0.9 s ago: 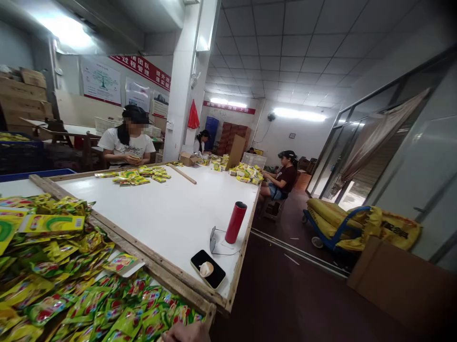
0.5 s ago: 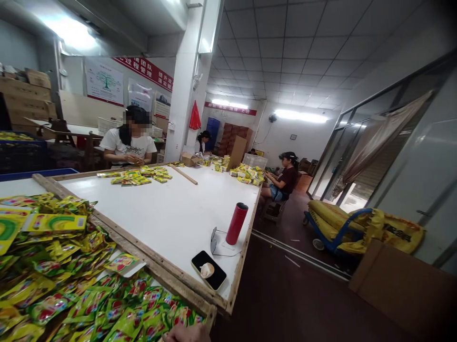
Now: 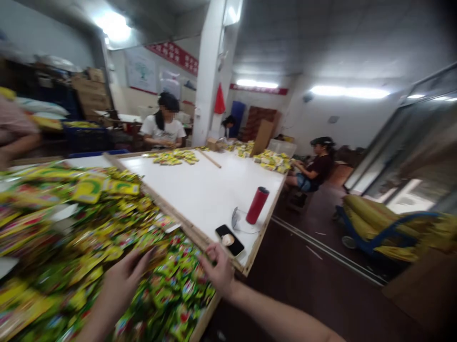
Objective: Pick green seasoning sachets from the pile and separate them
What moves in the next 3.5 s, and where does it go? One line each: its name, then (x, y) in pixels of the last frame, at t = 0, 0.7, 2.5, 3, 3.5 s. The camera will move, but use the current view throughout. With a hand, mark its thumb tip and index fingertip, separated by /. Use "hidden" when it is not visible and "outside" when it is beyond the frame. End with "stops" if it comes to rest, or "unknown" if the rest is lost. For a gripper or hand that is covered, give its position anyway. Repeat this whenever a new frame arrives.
right hand: (200, 258)/(203, 254) (186, 261)/(180, 245) (231, 164)/(249, 155) (224, 170)/(227, 162) (190, 215)/(191, 205)

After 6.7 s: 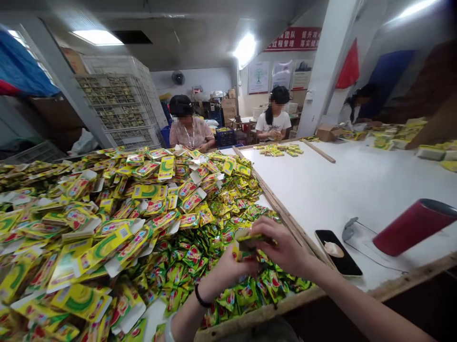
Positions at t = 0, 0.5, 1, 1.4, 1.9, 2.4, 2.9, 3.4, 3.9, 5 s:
green seasoning sachet bunch: (249, 242) (255, 272) hidden hidden hidden hidden hidden hidden hidden hidden
small yellow seasoning box: (243, 249) (251, 289) (263, 264) (305, 192) stops
green seasoning sachet bunch: hidden hidden hidden hidden hidden (244, 234) (239, 232) (239, 233) (239, 234) (271, 214)
left hand: (262, 266)/(255, 253) (265, 304)/(267, 270) (275, 281)/(267, 240) (234, 231)/(226, 228) (223, 227)/(225, 222) (244, 233)/(242, 232) (244, 236)/(239, 231) unknown
right hand: (250, 237)/(245, 234) (262, 281)/(262, 292) (268, 261)/(271, 271) (250, 220)/(251, 212) (254, 224)/(257, 228) (252, 228)/(253, 230) (288, 209)/(287, 205) (323, 154)/(329, 143) (241, 238)/(242, 242) (269, 220)/(265, 215)

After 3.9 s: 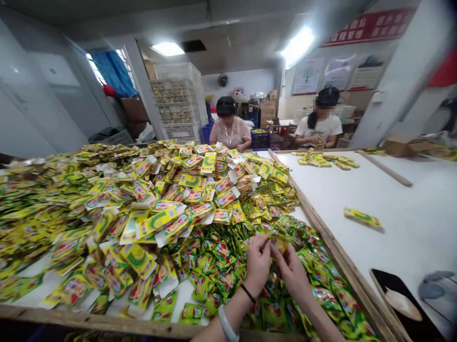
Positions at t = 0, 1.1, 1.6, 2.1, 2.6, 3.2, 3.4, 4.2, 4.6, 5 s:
green seasoning sachet bunch: (276, 243) (324, 234) (290, 274) hidden hidden hidden hidden hidden hidden hidden
small yellow seasoning box: hidden (261, 234) (276, 280) (295, 271) (353, 189) stops
green seasoning sachet bunch: hidden hidden hidden hidden (276, 236) (282, 238) (279, 241) (310, 255) (282, 283) (291, 277)
small yellow seasoning box: hidden hidden (277, 217) (277, 217) (277, 217) (277, 217) (277, 217) (284, 225) (264, 250) (279, 283)
left hand: (273, 243)/(277, 243) (280, 238)/(276, 235) (297, 306)/(297, 292) (296, 286)/(291, 248) (267, 234)/(263, 227) (276, 244)/(273, 245) (273, 244)/(276, 242) (278, 224)/(279, 214) (275, 242)/(274, 240) (306, 315)/(299, 293)
right hand: (278, 248)/(277, 253) (321, 240)/(315, 233) (302, 283)/(293, 284) (325, 273)/(317, 276) (288, 245)/(288, 236) (289, 245)/(284, 252) (280, 250)/(281, 258) (308, 264)/(301, 255) (290, 286)/(279, 274) (293, 286)/(283, 286)

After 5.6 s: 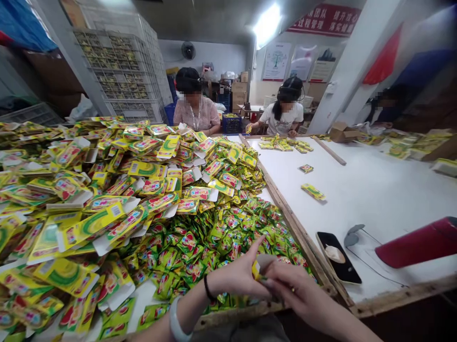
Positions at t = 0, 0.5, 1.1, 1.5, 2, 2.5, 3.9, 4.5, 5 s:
small yellow seasoning box: (260, 271) (302, 176) stops
green seasoning sachet bunch: hidden hidden (239, 216) (247, 222) (268, 240) (278, 212) hidden hidden hidden
small yellow seasoning box: (200, 193) (200, 193) (200, 193) (200, 193) (204, 193) (247, 228) (298, 172) stops
left hand: (272, 297)/(266, 239) (234, 225)/(237, 216) (225, 217)/(229, 218) (243, 221)/(247, 222) (207, 198)/(208, 187) (263, 246)/(257, 236) (242, 227)/(236, 221) (254, 227)/(253, 227) (254, 231)/(255, 240)
right hand: (275, 274)/(276, 287) (239, 212)/(247, 207) (243, 210)/(246, 213) (247, 221)/(243, 219) (268, 250)/(267, 250) (274, 222)/(273, 212) (254, 223)/(253, 205) (263, 226)/(262, 233) (265, 233)/(266, 231)

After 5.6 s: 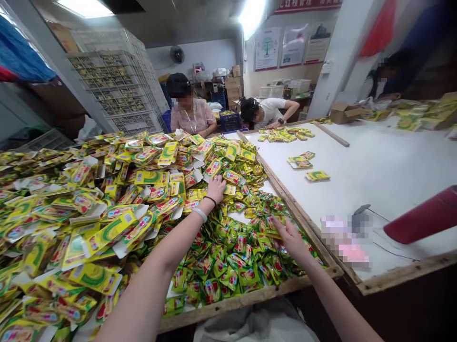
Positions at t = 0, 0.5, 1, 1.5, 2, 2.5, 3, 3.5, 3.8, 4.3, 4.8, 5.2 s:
green seasoning sachet bunch: (276, 228) (275, 210) (251, 214) (252, 233) hidden hidden hidden hidden hidden hidden hidden hidden
small yellow seasoning box: (226, 189) (245, 220) (239, 226) (246, 243) (287, 197) (307, 167) stops
green seasoning sachet bunch: hidden hidden hidden hidden hidden hidden (250, 212) (253, 217) (267, 227) (279, 220) (288, 211) (262, 218)
small yellow seasoning box: hidden (193, 206) (193, 206) (193, 206) (193, 206) (193, 206) (193, 206) (193, 206) (194, 205) (240, 218) (250, 213) (257, 234)
left hand: (227, 194)/(229, 184) (244, 225)/(252, 219) (249, 237)/(247, 227) (257, 259)/(252, 252) (256, 226)/(256, 215) (249, 211)/(253, 208) (249, 214)/(248, 214) (244, 215)/(248, 215) (199, 213)/(208, 196) (233, 211)/(232, 205) (255, 222)/(253, 213) (272, 251)/(264, 239)
right hand: (273, 222)/(274, 227) (275, 214)/(273, 210) (251, 216)/(250, 211) (263, 235)/(261, 236) (293, 204)/(292, 200) (269, 211)/(267, 211) (260, 217)/(262, 221) (254, 221)/(250, 219) (267, 229)/(267, 227) (274, 223)/(274, 221) (286, 213)/(284, 210) (263, 222)/(260, 218)

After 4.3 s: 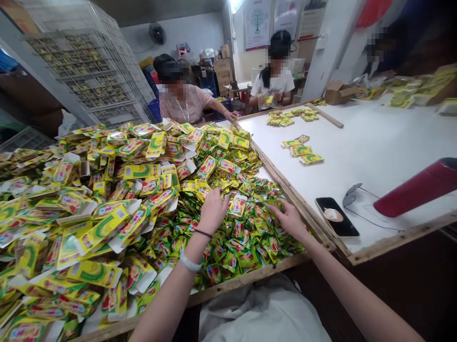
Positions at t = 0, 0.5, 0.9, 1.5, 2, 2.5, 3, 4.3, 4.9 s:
green seasoning sachet bunch: (274, 204) (283, 194) (257, 203) (257, 226) hidden hidden hidden hidden hidden
small yellow seasoning box: (236, 205) (245, 199) (252, 218) (252, 235) (254, 234) (306, 161) stops
green seasoning sachet bunch: hidden hidden hidden hidden hidden hidden (252, 185) (269, 203) (255, 214)
small yellow seasoning box: hidden hidden hidden hidden (161, 201) (161, 201) (161, 201) (156, 202) (178, 209)
left hand: (229, 199)/(227, 193) (251, 208)/(249, 200) (267, 234)/(260, 223) (266, 253)/(262, 238) (271, 252)/(266, 222) (229, 203)/(233, 194) (228, 181)/(230, 183) (179, 195)/(167, 190) (237, 208)/(250, 201)
right hand: (270, 207)/(270, 206) (281, 197)/(279, 194) (258, 207)/(255, 203) (267, 226)/(265, 227) (260, 235)/(260, 244) (267, 183)/(266, 173) (251, 187)/(249, 188) (267, 207)/(269, 210) (257, 213)/(254, 215)

